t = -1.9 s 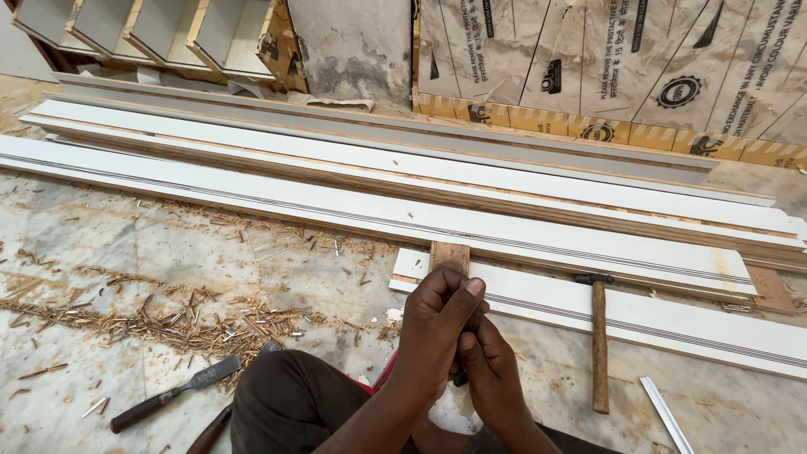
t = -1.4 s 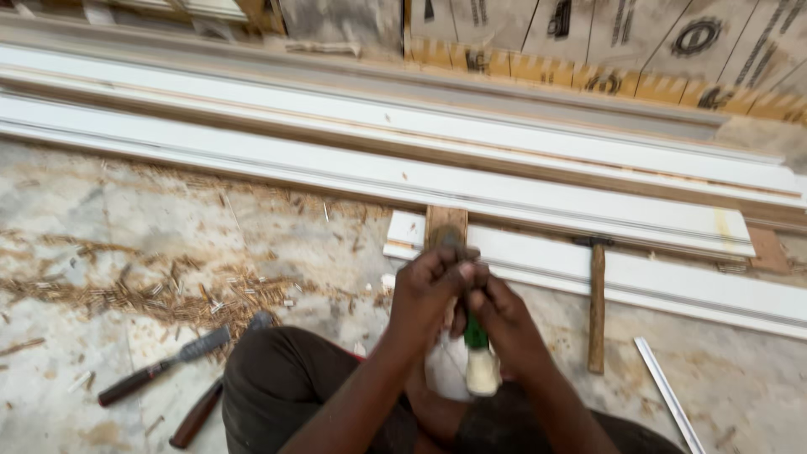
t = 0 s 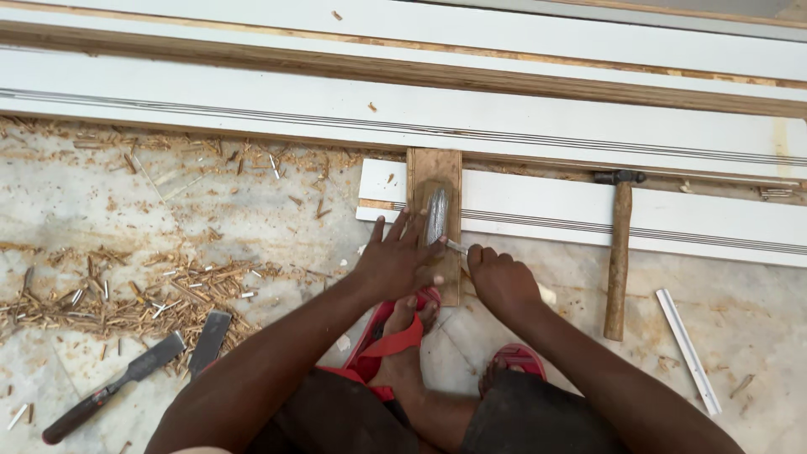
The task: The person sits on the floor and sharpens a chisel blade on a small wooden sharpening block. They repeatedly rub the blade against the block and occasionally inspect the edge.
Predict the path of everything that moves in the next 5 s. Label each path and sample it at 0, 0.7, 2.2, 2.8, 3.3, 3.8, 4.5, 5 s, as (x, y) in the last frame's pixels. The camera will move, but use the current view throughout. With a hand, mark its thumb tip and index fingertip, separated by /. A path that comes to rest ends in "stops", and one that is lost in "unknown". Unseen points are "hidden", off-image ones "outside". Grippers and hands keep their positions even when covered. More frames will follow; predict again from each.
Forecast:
green-handled chisel with white wrapped end: (497, 269) (499, 245) (502, 244) (500, 274) (505, 252) (511, 273) (473, 366) (467, 366)
left hand: (439, 273)/(440, 233) (448, 261)/(447, 214) (448, 261)/(446, 213) (431, 293)/(443, 242) (441, 279)/(445, 228) (463, 243)/(456, 218) (451, 331)/(458, 316) (447, 331)/(450, 321)
right hand: (483, 263)/(484, 253) (481, 249)/(485, 239) (485, 243)/(486, 232) (480, 269)/(484, 259) (486, 255)/(486, 242) (505, 235)/(485, 245) (474, 324)/(445, 324) (471, 329)/(444, 342)

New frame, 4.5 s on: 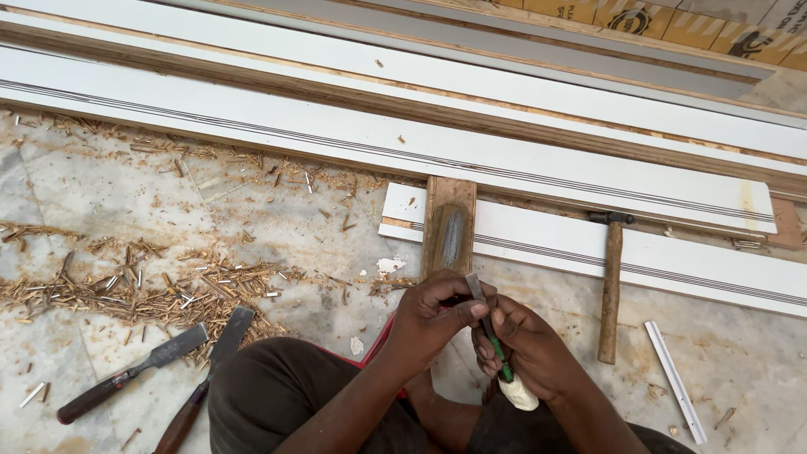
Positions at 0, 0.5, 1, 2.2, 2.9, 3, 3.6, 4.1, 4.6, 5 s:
green-handled chisel with white wrapped end: (497, 343) (491, 344) (499, 271) (506, 239) (513, 244) (511, 239) (513, 263) (499, 288) (501, 283) (508, 271)
left hand: (481, 309)/(486, 298) (475, 311)/(477, 305) (470, 310)/(456, 274) (485, 275)/(475, 222) (474, 281)/(474, 225) (488, 277)/(477, 220) (478, 299)/(477, 242) (481, 334)/(481, 281) (470, 305)/(468, 259) (474, 289)/(474, 245)
right hand: (498, 306)/(470, 311) (495, 311)/(468, 327) (487, 268)/(491, 264) (493, 239)/(494, 238) (494, 242)/(497, 243) (496, 240)/(498, 238) (499, 264)/(498, 258) (488, 269)/(486, 289) (482, 270)/(489, 272) (484, 261)/(496, 265)

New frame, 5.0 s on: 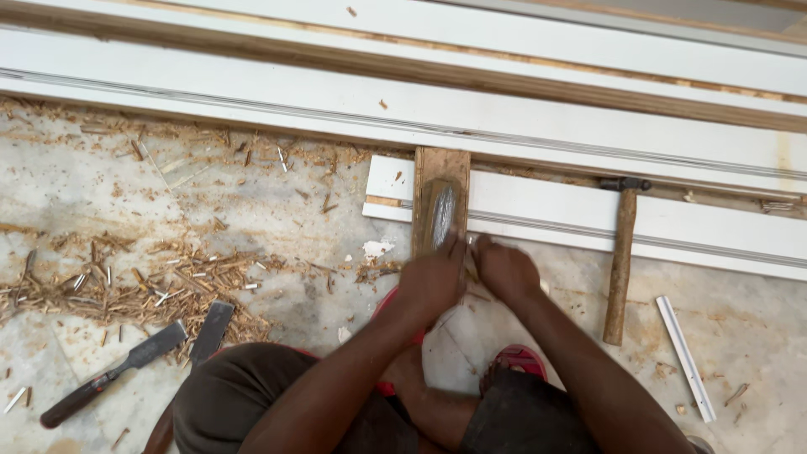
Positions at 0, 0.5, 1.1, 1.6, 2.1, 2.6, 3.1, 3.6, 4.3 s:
green-handled chisel with white wrapped end: (498, 262) (508, 242) (511, 214) (507, 223) (506, 246) (506, 261) (524, 223) (504, 393) (501, 298)
left hand: (460, 284)/(460, 236) (464, 275)/(462, 228) (472, 254)/(463, 210) (459, 243)/(454, 213) (457, 269)/(452, 227) (460, 288)/(453, 246) (478, 208)/(464, 180) (492, 338)/(503, 314) (457, 288)/(451, 261)
right hand: (473, 251)/(486, 254) (482, 238)/(495, 238) (482, 215)/(494, 215) (477, 222)/(491, 224) (477, 240)/(488, 239) (481, 256)/(491, 254) (526, 189)/(506, 213) (519, 333)/(480, 367) (485, 284)/(477, 272)

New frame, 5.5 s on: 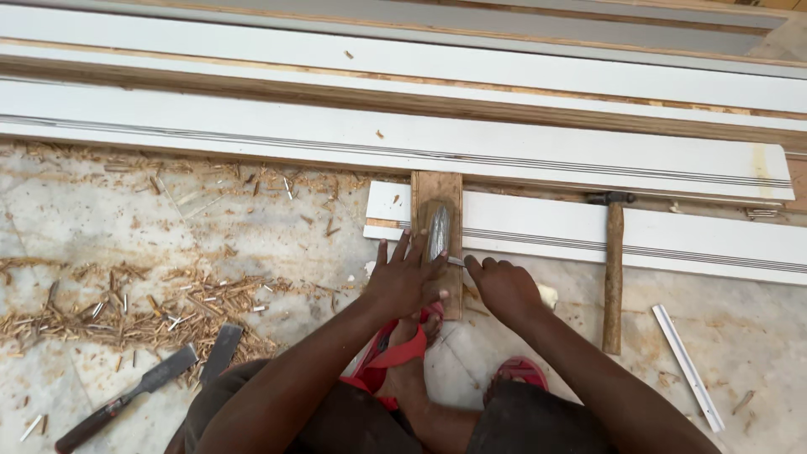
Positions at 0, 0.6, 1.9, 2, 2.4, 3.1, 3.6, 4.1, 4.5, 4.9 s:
green-handled chisel with white wrapped end: (499, 277) (499, 243) (494, 263) (489, 273) (494, 271) (501, 249) (502, 264) (506, 283) (508, 281) (528, 221)
left hand: (446, 288)/(444, 246) (451, 263)/(447, 220) (420, 273)/(418, 238) (420, 288)/(419, 253) (428, 293)/(426, 252) (451, 274)/(446, 236) (453, 284)/(451, 241) (450, 297)/(447, 253) (452, 291)/(450, 249) (440, 215)/(428, 178)
right hand: (487, 274)/(474, 257) (489, 243)/(478, 228) (476, 260)/(478, 253) (472, 265)/(468, 263) (467, 283)/(469, 268) (475, 253)/(475, 247) (475, 267)/(477, 260) (479, 285)/(480, 276) (480, 275)/(481, 268) (501, 210)/(500, 211)

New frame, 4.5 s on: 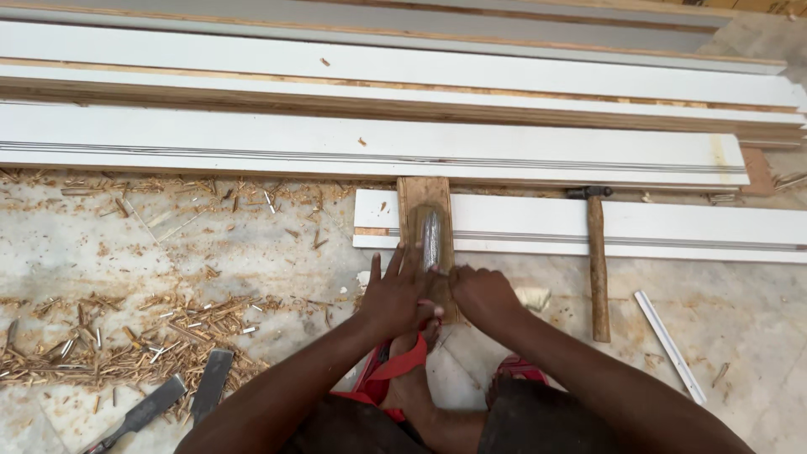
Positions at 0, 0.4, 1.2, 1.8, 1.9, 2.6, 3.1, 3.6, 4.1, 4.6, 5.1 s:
green-handled chisel with white wrapped end: (492, 285) (506, 225) (485, 285) (485, 274) (488, 274) (484, 249) (481, 291) (474, 280) (486, 275) (484, 244) (485, 256)
left hand: (439, 300)/(433, 258) (421, 225)/(407, 189) (441, 304)/(432, 258) (438, 300)/(433, 257) (437, 290)/(434, 251) (441, 259)/(435, 226) (411, 295)/(402, 265) (412, 300)/(410, 269) (427, 298)/(426, 264) (438, 271)/(431, 237) (437, 291)/(430, 248)
right hand: (464, 282)/(464, 274) (480, 216)/(480, 217) (451, 273)/(457, 275) (456, 278)/(459, 265) (459, 278)/(458, 265) (451, 240)/(458, 236) (457, 279)/(458, 274) (451, 277)/(458, 275) (457, 282)/(454, 274) (449, 251)/(453, 244) (445, 259)/(448, 252)

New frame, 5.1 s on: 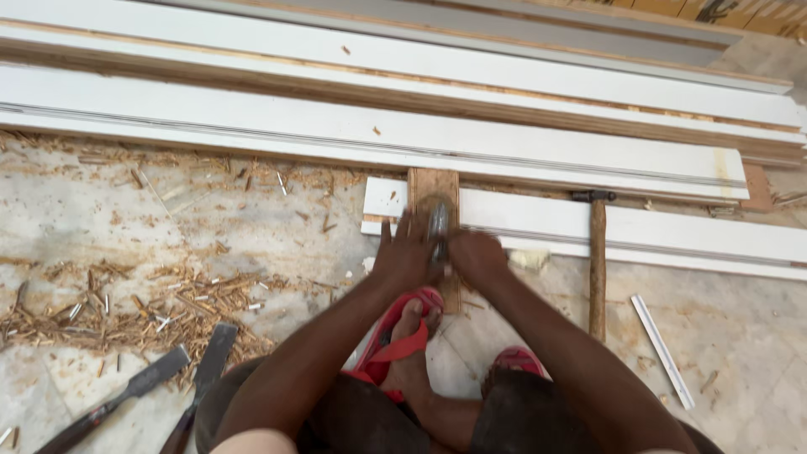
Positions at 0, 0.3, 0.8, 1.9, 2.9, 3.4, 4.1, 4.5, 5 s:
green-handled chisel with white wrapped end: (494, 250) (493, 245) (497, 247) (544, 408) outside outside (551, 440) (522, 309) (491, 251)
left hand: (446, 281)/(440, 239) (446, 276)/(439, 229) (448, 269)/(441, 228) (556, 375)/(560, 341) outside/(622, 452) outside outside/(628, 451) (407, 296)/(405, 274) (403, 257)/(414, 233)
right hand: (455, 251)/(458, 245) (459, 245)/(462, 241) (461, 251)/(465, 247) (565, 342)/(530, 358) (595, 412)/(542, 414) (580, 415)/(539, 418) (597, 408)/(550, 420) (468, 296)/(473, 292) (458, 256)/(457, 255)

